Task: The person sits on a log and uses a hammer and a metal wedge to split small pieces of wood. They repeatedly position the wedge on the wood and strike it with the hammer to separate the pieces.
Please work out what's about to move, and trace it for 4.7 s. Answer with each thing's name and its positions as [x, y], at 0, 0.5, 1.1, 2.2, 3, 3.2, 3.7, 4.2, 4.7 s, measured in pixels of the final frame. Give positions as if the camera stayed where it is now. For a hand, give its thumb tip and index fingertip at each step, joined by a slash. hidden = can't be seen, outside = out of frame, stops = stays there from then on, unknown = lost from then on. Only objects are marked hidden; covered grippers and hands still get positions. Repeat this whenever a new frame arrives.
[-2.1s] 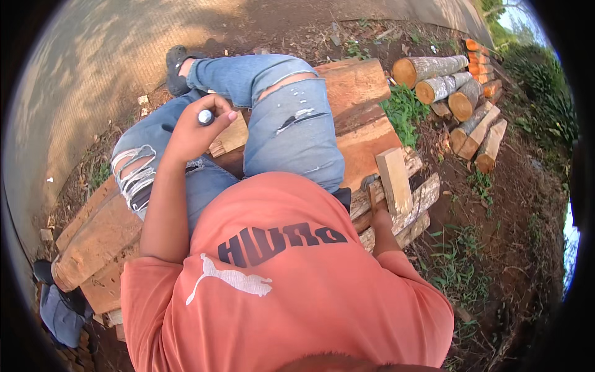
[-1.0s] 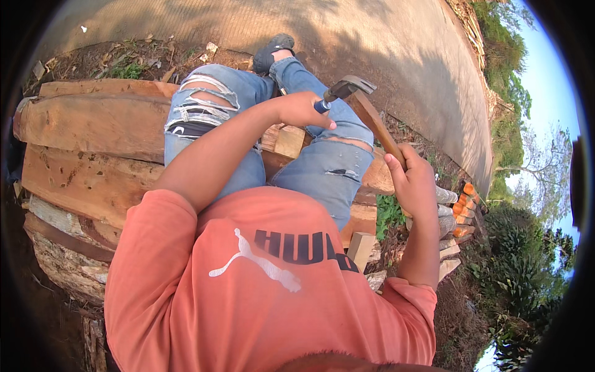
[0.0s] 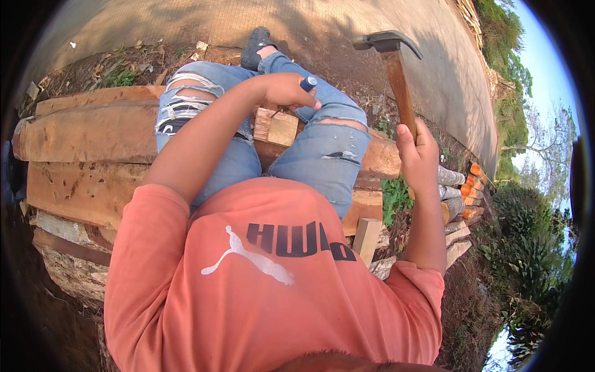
claw hammer with wooden handle: [399, 86] [366, 91] [318, 139] [305, 152] stops
blue-handled chisel: [306, 86] [306, 85] [301, 116] [292, 93] [277, 75] [320, 64] [283, 80] [289, 87] [294, 88]
left hand: [321, 108]/[299, 104] [321, 110]/[299, 107] [316, 135]/[297, 128] [317, 105]/[297, 112] [302, 44]/[292, 55] [351, 68]/[327, 79] [310, 79]/[292, 95] [315, 90]/[296, 100] [319, 94]/[301, 103]
right hand: [400, 125]/[400, 130] [376, 122]/[384, 127] [330, 159]/[334, 164] [323, 175]/[329, 177] stops

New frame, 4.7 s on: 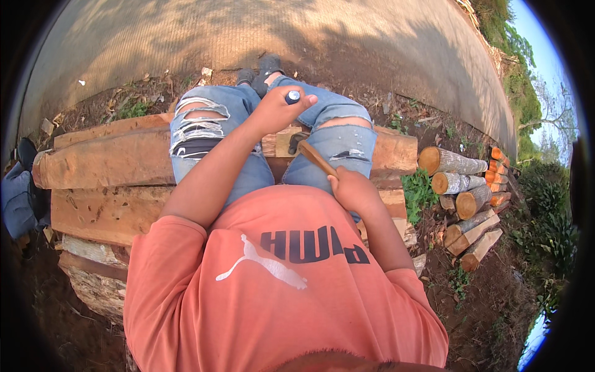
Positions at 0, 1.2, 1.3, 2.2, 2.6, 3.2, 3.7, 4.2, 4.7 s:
claw hammer with wooden handle: [316, 157] [376, 167] [375, 173] [367, 178] [367, 178] hidden hidden hidden hidden
blue-handled chisel: [291, 99] [299, 149] [299, 148] [277, 152] [287, 156] [297, 144] [305, 136] [317, 133] [311, 125]
small notched wood block: [283, 143] [294, 136] [295, 136] [278, 137] [284, 141] [290, 143] [294, 146] [299, 142] [298, 142]
left hand: [315, 100]/[301, 112] [285, 143]/[285, 140] [283, 146]/[286, 141] [269, 159]/[276, 140] [274, 154]/[280, 140] [280, 146]/[286, 134] [282, 154]/[291, 131] [299, 139]/[299, 131] [300, 146]/[299, 123]
right hand: [332, 176]/[340, 180] [369, 193]/[377, 193] [367, 207]/[370, 211] [324, 236]/[324, 238] [329, 205]/[329, 200] [311, 31]/[315, 27] [291, 68]/[296, 61] [375, 177]/[380, 171] [372, 184]/[379, 183]

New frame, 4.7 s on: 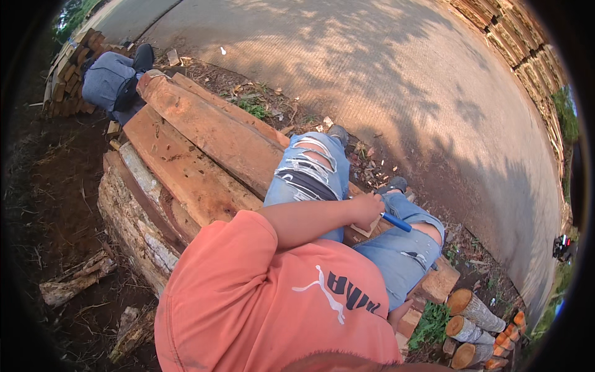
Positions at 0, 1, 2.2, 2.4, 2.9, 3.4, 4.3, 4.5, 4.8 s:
claw hammer with wooden handle: hidden [449, 225] [453, 261] [427, 291] [378, 318] stops
blue-handled chisel: [385, 217] [401, 183] [384, 192] [376, 201] [368, 193] [369, 194] [367, 191] [369, 182] [378, 162]
small notched wood block: [368, 224] [364, 222] [364, 222] [368, 218] [362, 211] [364, 213] [363, 211] [366, 205] [374, 184]
black smartphone: hidden hidden hidden hidden [299, 362] [295, 364] [379, 362] stops
left hand: [367, 228]/[377, 210] [391, 204]/[390, 190] [373, 203]/[374, 191] [356, 220]/[365, 195] [347, 212]/[360, 188] [348, 213]/[362, 189] [346, 211]/[359, 189] [348, 202]/[359, 180] [358, 185]/[367, 160]
right hand: [399, 292]/[405, 295] [449, 225]/[442, 232] [455, 262]/[445, 266] [415, 300]/[411, 304] [367, 337]/[368, 339] [293, 352]/[287, 369] [371, 367]/outside outside [316, 356]/[310, 362]

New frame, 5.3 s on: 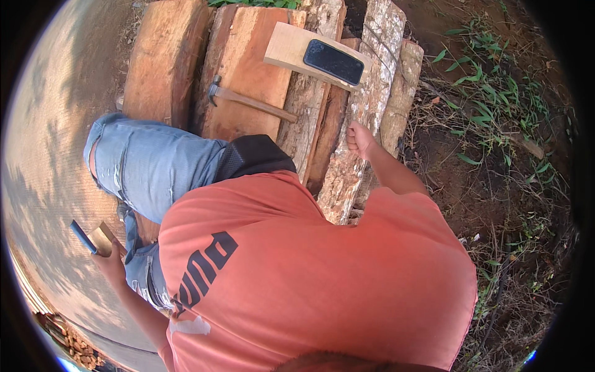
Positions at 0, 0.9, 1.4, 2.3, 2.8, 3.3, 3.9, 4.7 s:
blue-handled chisel: [89, 246] hidden hidden [43, 159] [88, 181] [106, 267] [133, 183] [134, 203]
small notched wood block: [103, 240] [38, 96] hidden [59, 56] [107, 180] [124, 261] [148, 185] [149, 199]
left hand: [111, 240]/[95, 248] [42, 97]/[35, 115] unknown
right hand: [349, 127]/[357, 135] [342, 138]/[346, 146] [336, 122]/[336, 136] [341, 118]/[347, 128] [357, 104]/[363, 115] [305, 58]/[316, 70] [297, 63]/[312, 71] [227, 78]/[241, 83]

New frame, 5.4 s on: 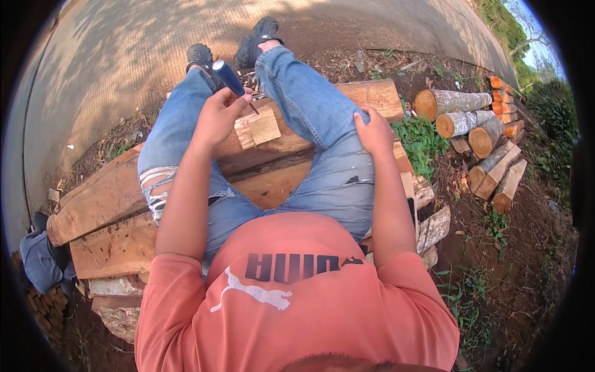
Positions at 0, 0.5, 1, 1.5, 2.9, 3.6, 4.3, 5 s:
blue-handled chisel: [236, 87] [227, 101] [213, 108] [229, 104] [244, 109] [248, 103] [222, 109] [137, 192]
small notched wood block: [258, 127] [258, 127] [258, 126] [258, 127] [261, 130] [261, 134] [261, 131] [327, 136]
left hand: [246, 98]/[247, 96] [239, 107]/[238, 102] [224, 102]/[220, 103] [242, 102]/[236, 102] [254, 110]/[249, 107] [262, 106]/[253, 104] [228, 107]/[223, 106] [122, 195]/[117, 185]
right hand: [355, 114]/[362, 110] [318, 126]/[318, 111] [268, 142]/[272, 114] [270, 143]/[271, 116] [268, 149]/[269, 120] [267, 152]/[268, 120] [268, 147]/[275, 115] [306, 148]/[338, 103]

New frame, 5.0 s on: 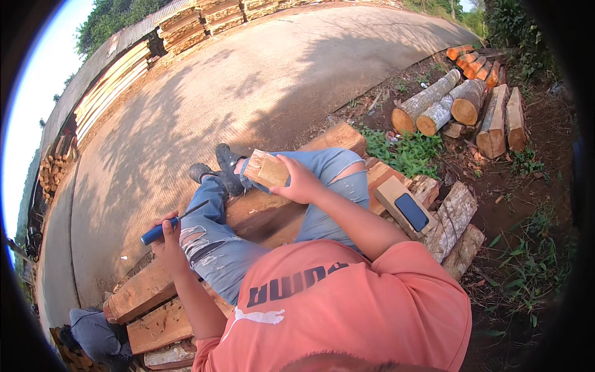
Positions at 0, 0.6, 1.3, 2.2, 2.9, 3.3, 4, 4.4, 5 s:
blue-handled chisel: [173, 222] [129, 205] [171, 193] [199, 142] [262, 156] [262, 141] [255, 148] [239, 151] [181, 132]
small notched wood block: [266, 170] [291, 102] [304, 129] [282, 172] [274, 176] stops
left hand: [164, 221]/[163, 220] [119, 209]/[118, 202] [169, 191]/[165, 191] [203, 140]/[200, 136] [268, 158]/[264, 156] [266, 150]/[264, 145] [260, 154]/[256, 152] [246, 152]/[244, 149] [175, 131]/[174, 125]
right hand: [273, 190]/[281, 155] [293, 126]/[307, 93] [308, 145]/[322, 127] [299, 182]/[288, 163] [290, 182]/[292, 163] [316, 154]/[323, 149] [307, 149]/[312, 142] [380, 196]/[385, 191] [356, 222]/[359, 221]

